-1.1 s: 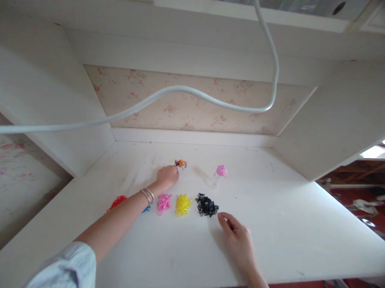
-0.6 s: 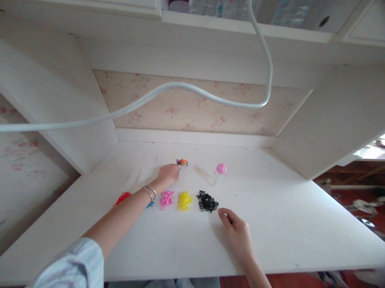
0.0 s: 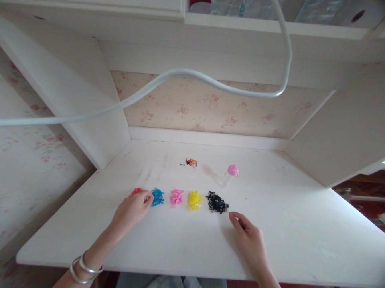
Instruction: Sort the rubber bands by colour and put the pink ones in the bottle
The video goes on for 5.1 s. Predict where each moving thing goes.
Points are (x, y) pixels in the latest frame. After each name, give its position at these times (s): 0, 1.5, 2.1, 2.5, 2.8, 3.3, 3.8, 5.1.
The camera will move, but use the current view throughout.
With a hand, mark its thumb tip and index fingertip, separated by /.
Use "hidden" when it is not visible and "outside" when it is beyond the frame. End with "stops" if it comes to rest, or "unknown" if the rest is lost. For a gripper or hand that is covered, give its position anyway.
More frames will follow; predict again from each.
left hand: (152, 197)/(152, 200) (139, 227)/(141, 225) stops
right hand: (231, 216)/(229, 216) (226, 217)/(225, 217) (225, 218)/(224, 218) (225, 217)/(224, 218) (225, 217)/(224, 218) (225, 217)/(225, 219) (226, 213)/(226, 213) (191, 180)/(189, 183)

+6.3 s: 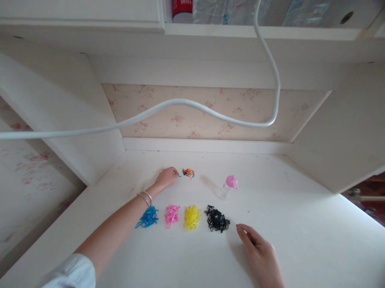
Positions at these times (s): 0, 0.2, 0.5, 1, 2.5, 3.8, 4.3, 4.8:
left hand: (178, 173)/(177, 173) (179, 170)/(177, 167) (181, 169)/(178, 166) (192, 200)/(192, 201) (131, 242)/(117, 262) stops
right hand: (239, 229)/(236, 228) (240, 228)/(237, 226) (241, 227)/(236, 227) (240, 228)/(236, 228) (190, 199)/(189, 201) (192, 180)/(196, 177) (195, 177)/(197, 177) (146, 201)/(148, 207)

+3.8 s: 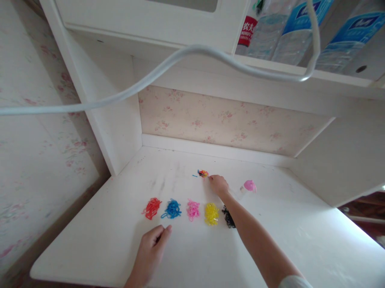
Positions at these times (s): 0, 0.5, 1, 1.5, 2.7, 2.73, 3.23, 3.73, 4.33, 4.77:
blue rubber band: (195, 176) (195, 176) (195, 176) (195, 176) (186, 188) (183, 191) hidden hidden hidden hidden
left hand: (170, 228)/(158, 244) (170, 228)/(158, 244) (170, 228)/(159, 245) (172, 229)/(160, 246) (187, 190)/(186, 192) (185, 193)/(184, 195) (174, 213)/(173, 211) (166, 233)/(164, 235) (165, 229)/(165, 237) (166, 233)/(165, 238)
right hand: (209, 181)/(212, 178) (213, 178)/(214, 179) (180, 194)/(178, 200) (219, 218)/(216, 219) (253, 248)/(246, 250) (252, 248)/(245, 249) (249, 250)/(245, 250) (213, 194)/(210, 195) (199, 174)/(202, 174) (208, 171)/(206, 174)

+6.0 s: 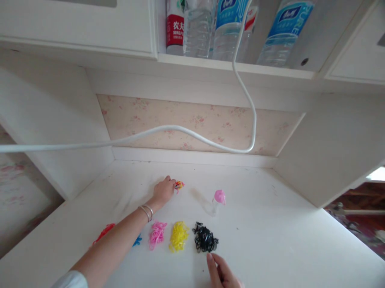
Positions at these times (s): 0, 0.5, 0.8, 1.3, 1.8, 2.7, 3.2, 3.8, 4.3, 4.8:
black rubber band: hidden hidden hidden hidden hidden (171, 187) (170, 186) (196, 228) hidden hidden
left hand: (176, 185)/(176, 187) (176, 186)/(176, 187) (171, 185)/(172, 186) (173, 185)/(175, 186) (173, 188)/(172, 185) (171, 186)/(170, 181) (170, 189)/(169, 184) (195, 223)/(193, 226) (181, 216)/(180, 224) (89, 276)/outside

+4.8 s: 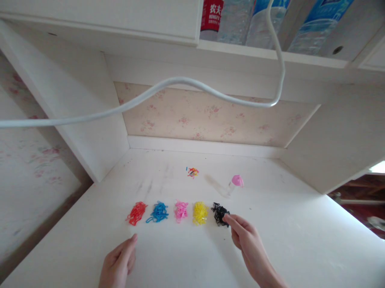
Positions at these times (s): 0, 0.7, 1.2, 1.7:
right hand: (226, 214)/(221, 222) (191, 172)/(191, 172) (190, 173)/(193, 171) (197, 171)/(197, 172)

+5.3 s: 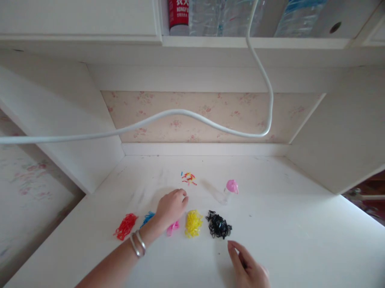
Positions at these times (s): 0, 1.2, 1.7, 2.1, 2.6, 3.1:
red rubber band: (194, 184) (194, 184) (194, 184) (194, 184) (195, 185) (132, 217)
left hand: (185, 198)/(185, 197) (166, 222)/(171, 222) (129, 263)/(133, 268) (122, 267)/(123, 286) (126, 267)/outside (127, 266)/(125, 286)
right hand: (229, 250)/(226, 250) (225, 248)/(225, 247) (212, 234)/(212, 233) (194, 190)/(195, 185) (195, 184)/(196, 186) (132, 216)/(135, 219)

